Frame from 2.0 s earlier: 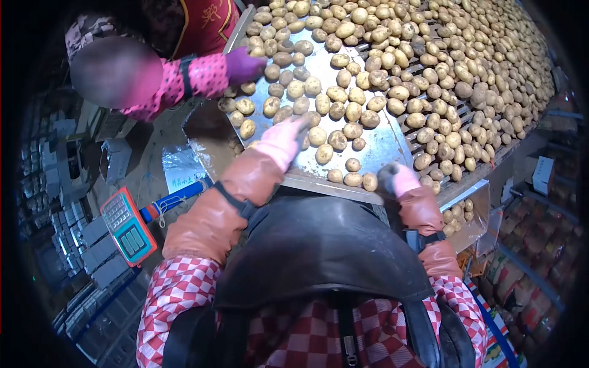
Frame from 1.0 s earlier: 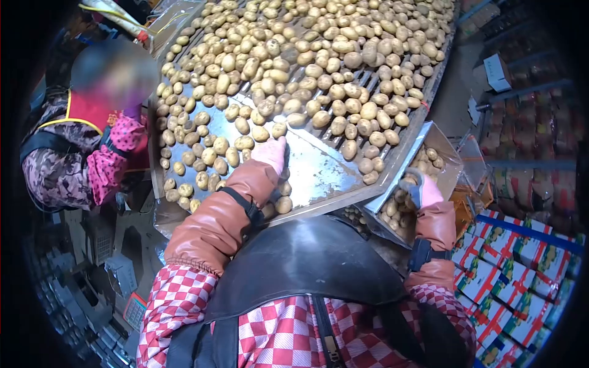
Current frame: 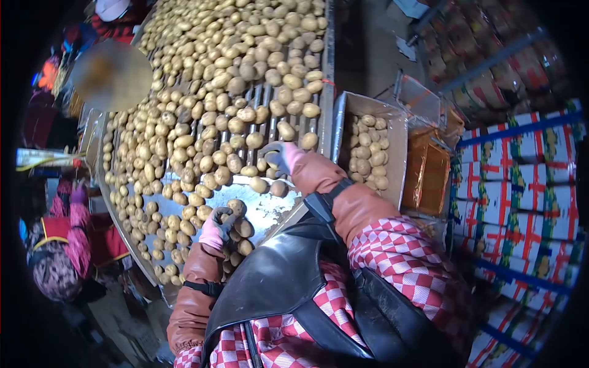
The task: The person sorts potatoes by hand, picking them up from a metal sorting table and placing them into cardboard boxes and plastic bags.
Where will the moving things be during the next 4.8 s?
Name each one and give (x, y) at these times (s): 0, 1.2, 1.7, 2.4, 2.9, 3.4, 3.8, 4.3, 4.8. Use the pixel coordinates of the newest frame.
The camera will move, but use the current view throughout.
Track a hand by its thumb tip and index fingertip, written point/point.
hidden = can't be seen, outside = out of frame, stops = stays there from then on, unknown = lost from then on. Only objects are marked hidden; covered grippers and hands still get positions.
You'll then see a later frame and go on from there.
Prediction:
smooth pale potato: (273, 164) (444, 174) (334, 189) hidden hidden hidden hidden hidden hidden
small tan potato: (224, 218) (243, 214) hidden hidden hidden hidden hidden hidden hidden
left hand: (237, 218)/(233, 214) (251, 210)/(256, 206) (234, 208)/(239, 201) (214, 230)/(216, 225) (221, 227)/(221, 221) (220, 242)/(218, 235) (222, 246)/(218, 238) (209, 243)/(192, 230) (221, 275)/(210, 263)
right hand: (271, 152)/(265, 149) (461, 177)/(451, 169) (333, 181)/(326, 176) (341, 166)/(344, 162) (335, 205)/(335, 203) (340, 199)/(340, 204) (352, 175)/(357, 158) (269, 141)/(265, 125) (242, 181)/(237, 177)

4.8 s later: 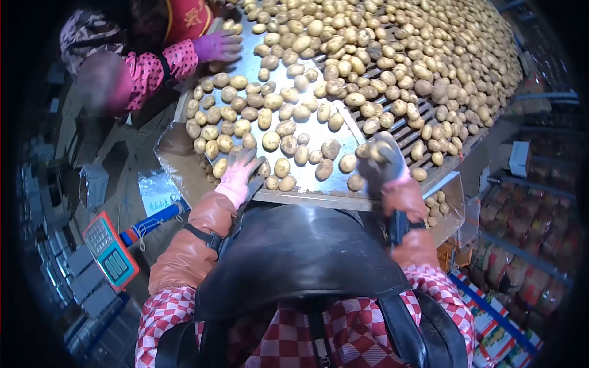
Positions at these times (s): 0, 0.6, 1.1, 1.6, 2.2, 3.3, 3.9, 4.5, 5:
yellow potato: (377, 152) (413, 192) (433, 216) hidden hidden hidden hidden hidden hidden
left hand: (262, 179)/(265, 160) (284, 169)/(289, 145) (318, 167)/(331, 152) (308, 181)/(325, 157) (276, 157)/(278, 136) (277, 151)/(286, 148) (268, 146)/(274, 142) unknown
right hand: (387, 147)/(380, 138) (387, 121)/(384, 108) (434, 217)/(438, 210) (419, 179)/(419, 175) (350, 109)/(347, 104) unknown

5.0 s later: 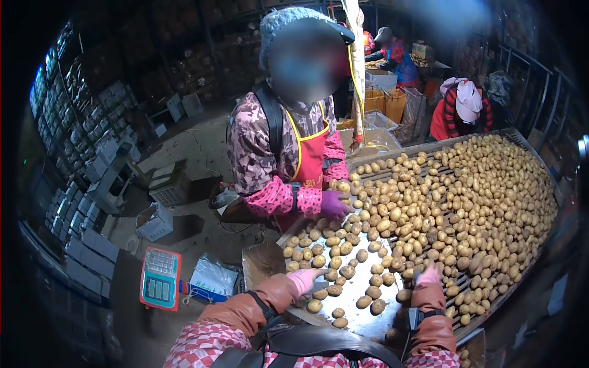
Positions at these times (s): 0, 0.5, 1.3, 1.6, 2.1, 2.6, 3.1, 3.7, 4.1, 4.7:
left hand: (326, 283)/(327, 271) (349, 306)/(355, 285) (335, 313)/(352, 295) (340, 301)/(362, 293) (343, 305)/(355, 285) (340, 301)/(357, 284) (350, 304)/(361, 285) (337, 293)/(343, 284) (147, 146)/(153, 120) (337, 309)/(357, 302)
right hand: (413, 273)/(429, 259) (367, 316)/(373, 300) (383, 303)/(388, 294) (380, 305)/(383, 297) (415, 273)/(421, 263) (375, 280)/(381, 265) (407, 260)/(422, 237) (382, 289)/(377, 258) (395, 285)/(396, 263) (392, 299)/(392, 289)

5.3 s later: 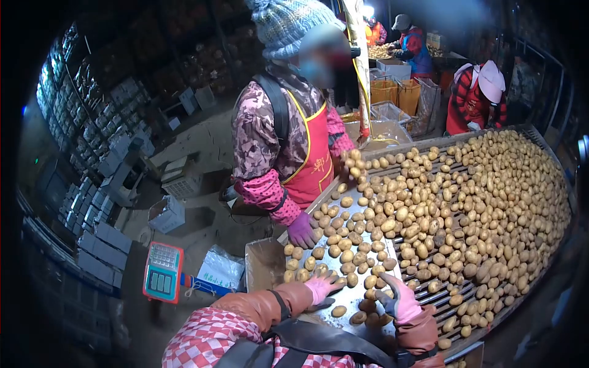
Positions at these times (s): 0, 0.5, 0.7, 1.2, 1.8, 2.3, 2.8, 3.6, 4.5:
left hand: (335, 301)/(349, 283) (328, 289)/(334, 277) (319, 310)/(338, 302) (355, 264)/(364, 249) (359, 275)/(366, 267) (381, 278)/(383, 271) (351, 294)/(362, 280) (343, 309)/(359, 295) (330, 307)/(338, 291)
right hand: (385, 292)/(392, 272) (394, 328)/(401, 310) (398, 325)/(415, 312) (368, 312)/(369, 304) (403, 289)/(417, 278) (387, 295)/(384, 290) (404, 313)/(396, 316) (455, 366)/(457, 366) (419, 287)/(424, 278)

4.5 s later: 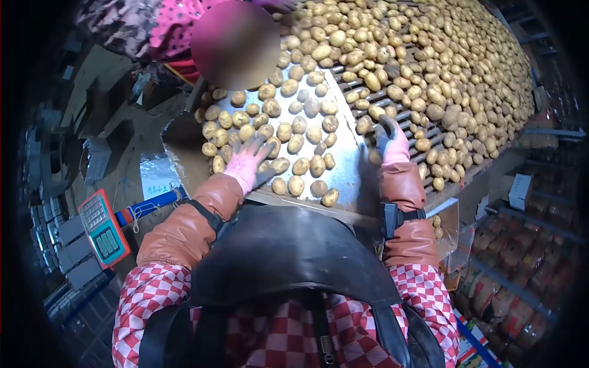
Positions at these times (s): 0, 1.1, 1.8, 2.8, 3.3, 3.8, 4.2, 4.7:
oblong yellow potato: (377, 113) (410, 198) hidden hidden hidden hidden hidden hidden
left hand: (274, 173)/(277, 148) (287, 170)/(300, 151) (263, 168)/(262, 150) (294, 152)/(292, 126) (253, 156)/(254, 141) (251, 149)/(246, 140) (281, 99)/(281, 75) (260, 170)/(266, 154)
right hand: (378, 128)/(382, 117) (417, 191)/(413, 184) (355, 177)/(355, 170) (342, 195)/(344, 191) (362, 162)/(361, 147) (330, 173)/(322, 149) (335, 190)/(332, 167) (344, 153)/(336, 133)

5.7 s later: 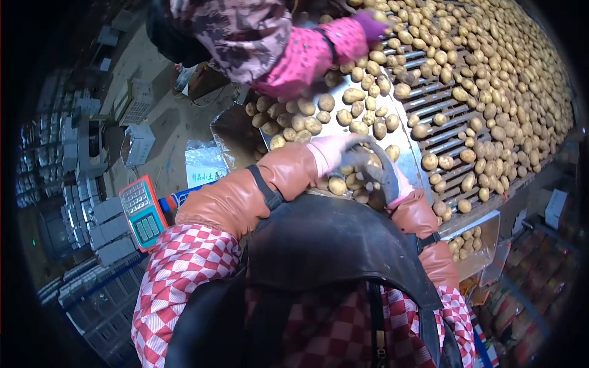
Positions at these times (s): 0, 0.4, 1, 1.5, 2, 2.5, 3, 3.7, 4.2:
brownish potato: (373, 162) (466, 229) hidden hidden hidden hidden hidden hidden hidden
handful of blemished potatoes: hidden hidden hidden hidden hidden hidden (422, 143) (386, 120) (425, 167)
left hand: (353, 146)/(360, 134) (301, 106)/(296, 95) (300, 114)/(304, 104) (263, 152)/(255, 135) (312, 135)/(310, 118) (390, 122)/(387, 116) (338, 145)/(349, 129) (311, 98)/(309, 79) (436, 135)/(423, 136)
right hand: (373, 168)/(376, 145) (461, 227)/(474, 218) (407, 185)/(413, 171) (441, 142)/(446, 115) (417, 156)/(416, 137) (412, 151)/(405, 148) (427, 123)/(414, 124) (390, 123)/(385, 110) (426, 157)/(421, 143)

